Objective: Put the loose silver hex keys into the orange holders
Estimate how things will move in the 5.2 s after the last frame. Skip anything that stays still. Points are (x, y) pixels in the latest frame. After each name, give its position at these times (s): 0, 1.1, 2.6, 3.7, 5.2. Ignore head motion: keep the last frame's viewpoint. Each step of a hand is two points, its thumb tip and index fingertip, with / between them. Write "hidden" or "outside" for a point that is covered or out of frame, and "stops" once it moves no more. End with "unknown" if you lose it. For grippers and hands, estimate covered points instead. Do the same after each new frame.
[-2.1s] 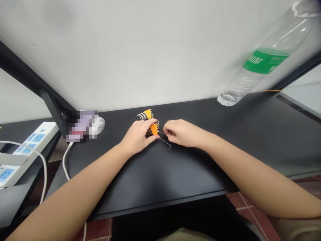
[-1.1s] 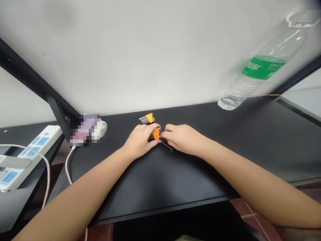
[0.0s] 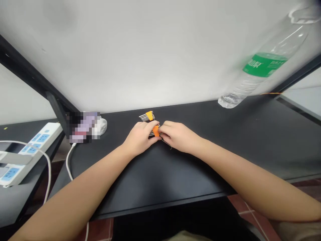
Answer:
small silver hex key: (168, 145) (166, 140) hidden (162, 137) hidden
right hand: (163, 135)/(161, 136) (174, 142)/(175, 144) (166, 134)/(161, 136) (162, 138)/(165, 141) (157, 143)/(153, 128)

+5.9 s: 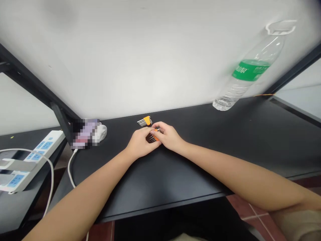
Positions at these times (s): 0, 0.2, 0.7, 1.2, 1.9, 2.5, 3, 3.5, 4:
orange hex key holder: (155, 136) (157, 136) (155, 137) (155, 137) (141, 139) stops
left hand: (160, 140)/(158, 136) (159, 140)/(157, 136) (158, 141)/(154, 139) (159, 141)/(155, 140) (146, 143)/(145, 138) (148, 142)/(148, 135) (145, 129)/(145, 123) (148, 124)/(148, 120) (154, 127)/(152, 124)
right hand: (152, 131)/(152, 130) (155, 128)/(152, 129) (156, 126)/(157, 133) (158, 132)/(159, 132) (160, 131)/(156, 129) (164, 140)/(158, 133) (162, 138)/(157, 134) (148, 122)/(143, 117) (150, 122)/(151, 118)

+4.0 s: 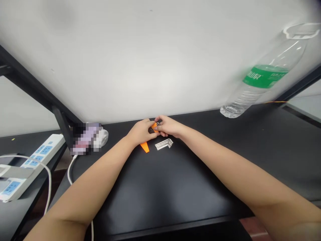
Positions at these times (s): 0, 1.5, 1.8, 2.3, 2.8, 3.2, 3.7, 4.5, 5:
bunch of silver hex keys: (152, 129) (157, 123) (158, 127) stops
right hand: (154, 128)/(155, 123) (159, 118)/(158, 122) (161, 124)/(161, 124) (165, 129)/(162, 128) (160, 134)/(157, 122) (158, 137)/(157, 127) (157, 131)/(154, 126) (158, 132)/(157, 130) (162, 131)/(158, 127)

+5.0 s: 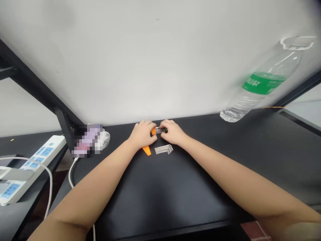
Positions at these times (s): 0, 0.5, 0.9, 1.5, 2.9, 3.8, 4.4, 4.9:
left hand: (155, 135)/(156, 129) (154, 136)/(155, 134) (155, 137)/(153, 134) (155, 137)/(152, 135) (153, 135)/(151, 133) (155, 133)/(154, 129) (156, 130)/(153, 127) (154, 149)/(147, 143)
right hand: (163, 133)/(160, 130) (164, 134)/(158, 130) (163, 134)/(158, 129) (163, 135)/(157, 129) (162, 135)/(156, 130) (164, 130)/(161, 127) (164, 132)/(162, 128) (168, 154)/(164, 148)

